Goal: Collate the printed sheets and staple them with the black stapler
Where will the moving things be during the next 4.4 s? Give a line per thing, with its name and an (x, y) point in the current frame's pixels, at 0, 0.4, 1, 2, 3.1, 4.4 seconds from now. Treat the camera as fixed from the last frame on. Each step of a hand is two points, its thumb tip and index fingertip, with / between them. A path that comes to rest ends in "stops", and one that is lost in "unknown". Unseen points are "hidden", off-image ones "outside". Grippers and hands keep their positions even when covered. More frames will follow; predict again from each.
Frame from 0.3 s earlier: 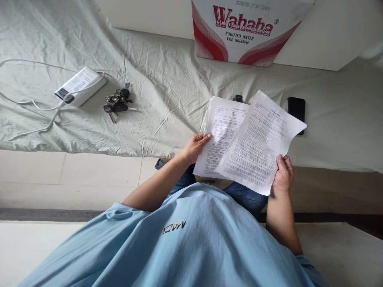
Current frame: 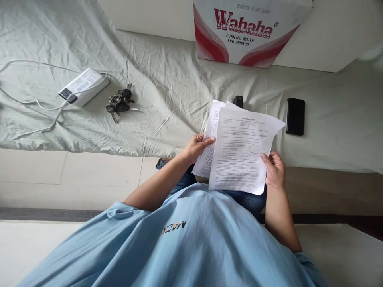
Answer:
stack of printed white sheets: (241, 149) (238, 149) (251, 151) (238, 145) (237, 148) (230, 147)
left hand: (217, 138)/(215, 140) (217, 134)/(214, 140) (214, 130)/(215, 136) (215, 134)/(214, 138) (213, 131)/(214, 137) (211, 132)/(215, 136)
right hand: (261, 154)/(265, 156) (259, 154)/(262, 155) (278, 157)/(282, 158) (256, 146)/(260, 146) (257, 151)/(261, 157) (248, 152)/(256, 149)

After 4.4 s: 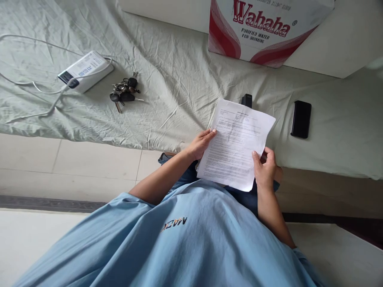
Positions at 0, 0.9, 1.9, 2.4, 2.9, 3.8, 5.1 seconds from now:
stack of printed white sheets: (236, 145) (236, 134) (263, 144) (271, 138) (257, 164) (260, 159) (262, 156)
left hand: (219, 129)/(221, 134) (216, 130)/(215, 133) (222, 136)/(221, 133) (227, 127)/(221, 131) (234, 135)/(226, 139) (232, 122)/(235, 115) (236, 123)/(247, 115)
right hand: (253, 151)/(260, 149) (268, 174)/(244, 155) unknown

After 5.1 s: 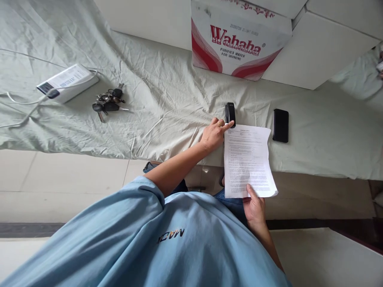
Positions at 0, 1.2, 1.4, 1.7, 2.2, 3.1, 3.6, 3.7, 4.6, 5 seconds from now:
stack of printed white sheets: (249, 161) (230, 154) (235, 150) (239, 150) (235, 150) (243, 149) (236, 150) (234, 150) (227, 143) (233, 140)
left hand: (222, 130)/(233, 122) (221, 139)/(219, 146) (212, 133)/(213, 136) (210, 131)/(215, 136) (209, 130)/(214, 138) (210, 132)/(215, 137) (211, 132)/(215, 137) (211, 131)/(215, 137) (207, 132)/(212, 135) (208, 133)/(217, 134)
right hand: (248, 184)/(251, 177) (245, 178)/(246, 181) (251, 174)/(252, 177) (262, 174)/(262, 177) (254, 174)/(254, 177) (268, 173)/(269, 176) (258, 173)/(258, 174) (256, 172)/(256, 174) (242, 176)/(239, 181) (234, 187)/(228, 171)

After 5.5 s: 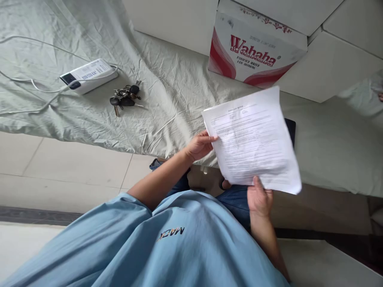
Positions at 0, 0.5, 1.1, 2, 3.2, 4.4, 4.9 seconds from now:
stack of printed white sheets: (254, 142) (248, 138) (254, 143) (266, 152) (253, 161) (248, 175) (251, 175)
left hand: (218, 137)/(221, 132) (212, 135)/(213, 127) (215, 132)/(212, 128) (225, 149)/(226, 141) (234, 144)/(231, 154) (245, 146)/(241, 153) (241, 139)/(237, 147)
right hand: (255, 175)/(263, 164) (258, 168)/(260, 163) (253, 166)/(257, 162) (269, 174)/(278, 166) (257, 187)/(261, 179) (250, 199)/(252, 191) (246, 200)/(251, 194)

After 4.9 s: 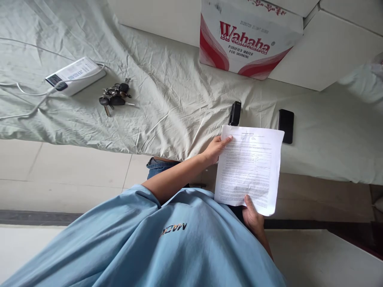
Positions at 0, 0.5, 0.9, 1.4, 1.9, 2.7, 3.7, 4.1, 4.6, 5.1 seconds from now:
stack of printed white sheets: (249, 169) (246, 170) (249, 165) (248, 160) (249, 159) (248, 157) (239, 162) (237, 157) (236, 160) (231, 154)
left hand: (237, 134)/(233, 142) (232, 135)/(228, 135) (228, 127)/(225, 121) (221, 123)/(228, 105) (222, 126)/(228, 108) (225, 127)/(237, 117) (220, 138)/(218, 142) (220, 135)/(219, 141) (221, 137)/(217, 142) (222, 137)/(219, 136)
right hand: (244, 195)/(250, 189) (248, 193)/(249, 186) (250, 188)/(252, 182) (248, 183)/(250, 177) (249, 181)/(252, 175) (248, 181)/(252, 174) (249, 191)/(255, 182) (287, 188)/(279, 185) (256, 194)/(263, 192) (278, 164)/(270, 159)

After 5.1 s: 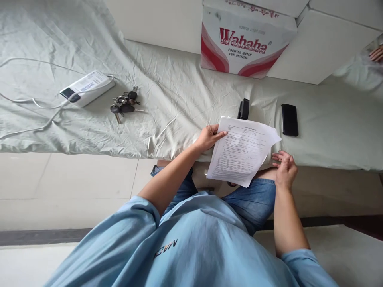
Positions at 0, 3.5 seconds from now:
left hand: (231, 132)/(227, 134) (216, 115)/(217, 121)
right hand: (288, 155)/(279, 152) (259, 123)/(261, 126)

